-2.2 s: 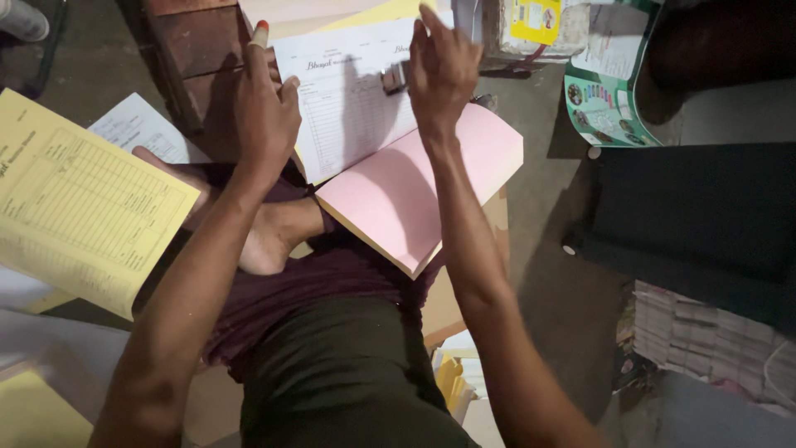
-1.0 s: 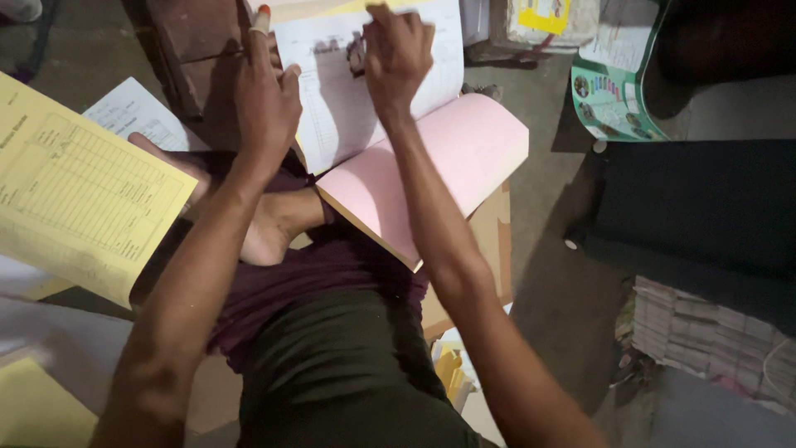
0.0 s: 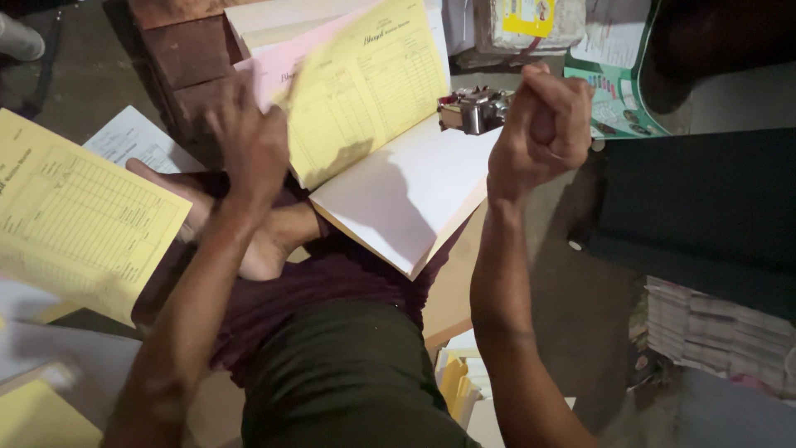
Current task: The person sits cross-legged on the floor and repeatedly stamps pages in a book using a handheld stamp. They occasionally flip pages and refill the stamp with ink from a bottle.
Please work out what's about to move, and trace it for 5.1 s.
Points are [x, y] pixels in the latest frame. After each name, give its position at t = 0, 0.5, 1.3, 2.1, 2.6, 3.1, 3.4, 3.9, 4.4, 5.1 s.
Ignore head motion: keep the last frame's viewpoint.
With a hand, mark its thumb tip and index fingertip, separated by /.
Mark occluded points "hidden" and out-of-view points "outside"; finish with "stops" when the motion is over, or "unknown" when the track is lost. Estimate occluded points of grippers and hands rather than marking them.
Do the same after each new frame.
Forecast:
metal numbering stamp: [479, 109] [477, 111] [381, 81] [353, 75] [395, 96] [357, 75] [361, 79] [393, 52] [352, 71] [359, 60]
left hand: [283, 118]/[280, 105] [315, 153]/[322, 133] [337, 191]/[342, 178] [349, 188]/[355, 176] [284, 106]/[265, 81] [348, 169]/[350, 160] [351, 162]/[351, 157] [359, 184]/[358, 176] [289, 102]/[266, 68] [295, 100]/[284, 83]
right hand: [530, 80]/[529, 79] [526, 79]/[524, 78] [395, 39]/[398, 17] [367, 38]/[365, 27] [407, 47]/[413, 30] [363, 40]/[358, 25] [373, 41]/[369, 26] [419, 13]/outside [363, 25]/[365, 11] [378, 13]/[376, 7]

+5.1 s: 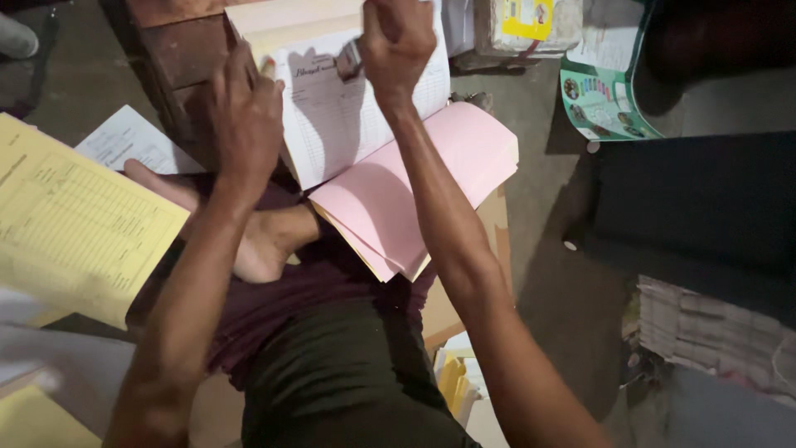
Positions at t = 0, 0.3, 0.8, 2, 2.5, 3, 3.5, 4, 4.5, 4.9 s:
metal numbering stamp: [354, 57] [353, 78] [351, 79] [359, 72] [357, 72] [379, 90] [392, 78] [390, 78] [356, 62] [347, 57]
left hand: [291, 97]/[279, 79] [324, 137]/[322, 124] [358, 191]/[357, 157] [321, 136]/[319, 118] [306, 117]/[303, 95] [301, 89]/[283, 60] [360, 31]/outside [302, 72]/[294, 68] [363, 173]/[361, 158] [338, 147]/[338, 127]
right hand: [374, 11]/[373, 4] [379, 9]/[380, 3] [367, 28]/[365, 14] [380, 26]/[375, 14] [372, 30]/[370, 23] [393, 58]/[393, 49] [406, 54]/[410, 40] [397, 38]/[404, 16] [374, 16]/outside [358, 25]/[358, 10]

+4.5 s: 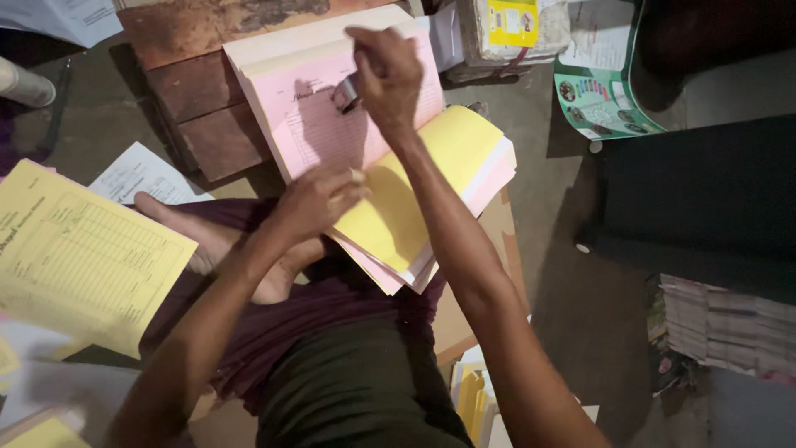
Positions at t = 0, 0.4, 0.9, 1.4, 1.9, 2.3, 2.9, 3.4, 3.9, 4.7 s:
metal numbering stamp: [350, 92] [340, 88] [381, 72] [339, 103] [339, 102] [356, 97] [354, 97] [350, 93] [350, 89] [346, 87]
left hand: [363, 198]/[361, 182] [337, 174]/[336, 155] [338, 175]/[336, 175] [283, 130]/[269, 104] [314, 151]/[305, 147] [360, 209]/[345, 204] [353, 199]/[340, 195] [335, 188]/[339, 183] [341, 186]/[337, 182] [293, 117]/[279, 102]
right hand: [365, 48]/[358, 28] [350, 58]/[348, 44] [413, 39]/[412, 20] [349, 60]/[347, 50] [346, 68]/[342, 60] [377, 40]/[374, 31] [364, 47]/[366, 39] [361, 41]/[363, 35] [365, 39]/[366, 37] [360, 28]/[363, 28]

